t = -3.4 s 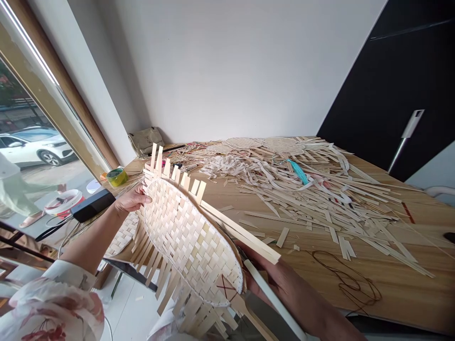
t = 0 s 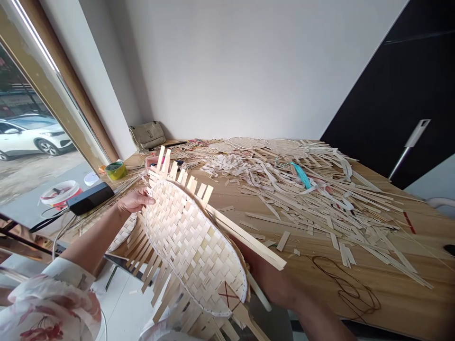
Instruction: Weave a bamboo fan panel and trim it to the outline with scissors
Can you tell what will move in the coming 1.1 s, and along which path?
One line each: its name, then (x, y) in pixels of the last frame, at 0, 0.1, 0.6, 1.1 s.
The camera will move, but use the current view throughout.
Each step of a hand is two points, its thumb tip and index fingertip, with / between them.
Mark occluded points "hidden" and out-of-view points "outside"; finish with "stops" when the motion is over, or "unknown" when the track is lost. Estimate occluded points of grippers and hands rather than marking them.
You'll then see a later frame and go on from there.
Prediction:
white-handled scissors: (256, 287) (256, 295) (259, 294) (259, 300)

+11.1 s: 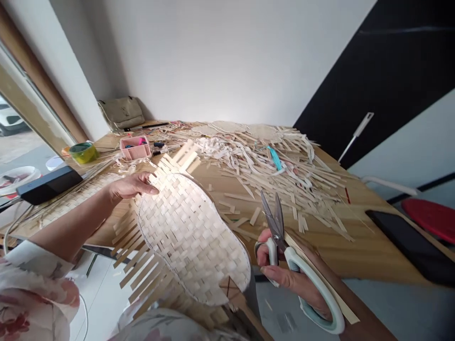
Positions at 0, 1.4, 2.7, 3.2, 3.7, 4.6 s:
woven bamboo fan panel: (191, 237) (185, 231) (179, 220) (179, 221) (180, 223) (181, 226)
white-handled scissors: (286, 254) hidden (263, 263) (260, 245) (262, 242) (258, 233)
long bamboo strip offcut: (321, 278) hidden (287, 287) (277, 267) (284, 265) (282, 242)
left hand: (157, 195)/(158, 192) (150, 193)/(154, 190) (150, 191)/(150, 191) (150, 190)/(149, 191) unknown

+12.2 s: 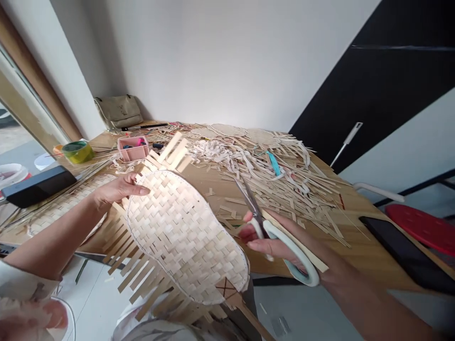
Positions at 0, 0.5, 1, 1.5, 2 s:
white-handled scissors: hidden (237, 217) (230, 227) (231, 220) (237, 212)
long bamboo strip offcut: hidden (257, 222) (245, 238) (246, 237) (253, 230)

